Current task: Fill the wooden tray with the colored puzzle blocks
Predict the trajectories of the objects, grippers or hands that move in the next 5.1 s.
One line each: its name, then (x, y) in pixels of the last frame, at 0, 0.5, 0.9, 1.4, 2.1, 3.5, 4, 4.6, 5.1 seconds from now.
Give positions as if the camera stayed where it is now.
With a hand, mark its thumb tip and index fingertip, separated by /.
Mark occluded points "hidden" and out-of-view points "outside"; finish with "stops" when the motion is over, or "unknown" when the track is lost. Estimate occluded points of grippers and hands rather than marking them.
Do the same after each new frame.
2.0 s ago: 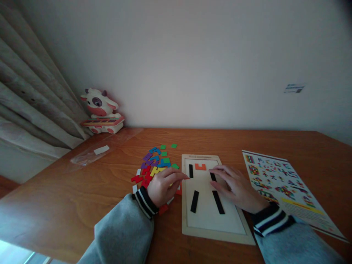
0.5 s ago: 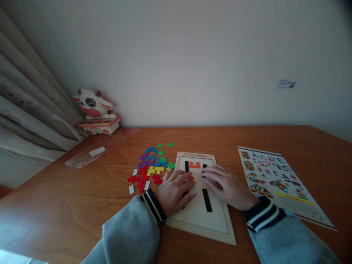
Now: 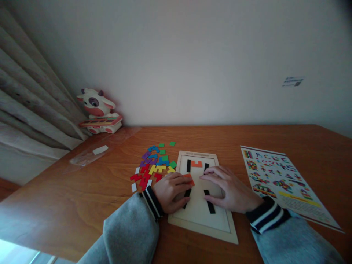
orange U-shaped block: hidden hidden (161, 204) (161, 190) (203, 203) stops
orange U-shaped block: hidden hidden hidden hidden hidden hidden (176, 185) (177, 187) (175, 177)
left hand: (189, 200)/(195, 187) (191, 199)/(194, 187) (159, 204)/(162, 186) (158, 195)/(164, 186) (201, 200)/(206, 210) (168, 181)/(174, 173) (169, 184)/(172, 175) (179, 192)/(181, 181) (174, 172)/(173, 176)
right hand: (207, 198)/(201, 180) (209, 186)/(203, 175) (210, 185)/(203, 178) (210, 182)/(204, 172) (211, 197)/(204, 175) (206, 188)/(205, 186) (222, 171)/(216, 162) (226, 171)/(217, 163) (210, 175)/(204, 167)

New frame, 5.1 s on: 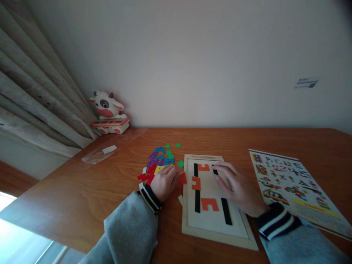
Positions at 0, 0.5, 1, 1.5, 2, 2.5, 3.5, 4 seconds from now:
orange U-shaped block: (183, 178) (208, 179) (219, 177) (224, 179) (223, 186) (222, 185) (222, 188) (222, 190)
left hand: (182, 173)/(181, 177) (199, 179)/(201, 177) (165, 142)/(168, 141) (155, 260)/(169, 207) (193, 192)/(196, 180) (202, 208)/(204, 182) (199, 199)/(201, 181) (199, 198)/(200, 180)
right hand: (218, 178)/(212, 169) (210, 183)/(209, 182) (220, 181)/(212, 176) (227, 185)/(217, 177) (222, 195)/(216, 183) (221, 199)/(213, 177) (224, 211)/(214, 183) (222, 207)/(214, 186)

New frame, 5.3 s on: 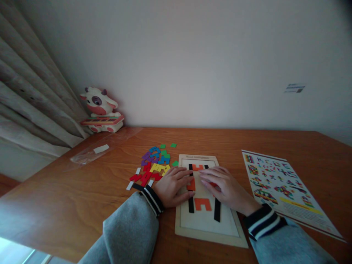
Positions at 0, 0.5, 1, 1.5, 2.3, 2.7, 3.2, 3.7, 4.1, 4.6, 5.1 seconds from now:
orange U-shaped block: (202, 204) (197, 205) (200, 204) (203, 203) (202, 197) stops
left hand: (193, 196)/(196, 180) (187, 192)/(196, 183) (189, 189)/(195, 183) (189, 188)/(196, 183) (190, 185)/(194, 177) (191, 189)/(196, 186) stops
right hand: (205, 183)/(197, 178) (197, 207)/(189, 204) (196, 211)/(189, 205) (203, 211)/(197, 197) (202, 203)/(200, 196) (201, 201)/(200, 195) (200, 202)/(192, 189) (200, 205)/(192, 192) (216, 182)/(207, 176) (212, 186)/(205, 179) (212, 185)/(204, 176)

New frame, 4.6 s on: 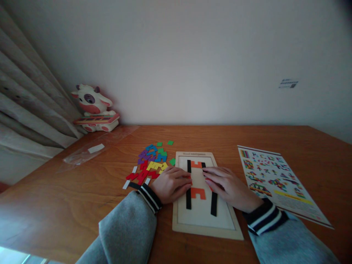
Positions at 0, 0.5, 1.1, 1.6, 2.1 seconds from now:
left hand: (189, 187)/(193, 183) (189, 185)/(194, 174) (189, 185)/(193, 175) (189, 186)/(192, 183) (190, 194)/(194, 182)
right hand: (209, 181)/(201, 176) (208, 181)/(201, 173) (208, 182)/(200, 175) (201, 193)/(196, 186) (200, 202)/(197, 192)

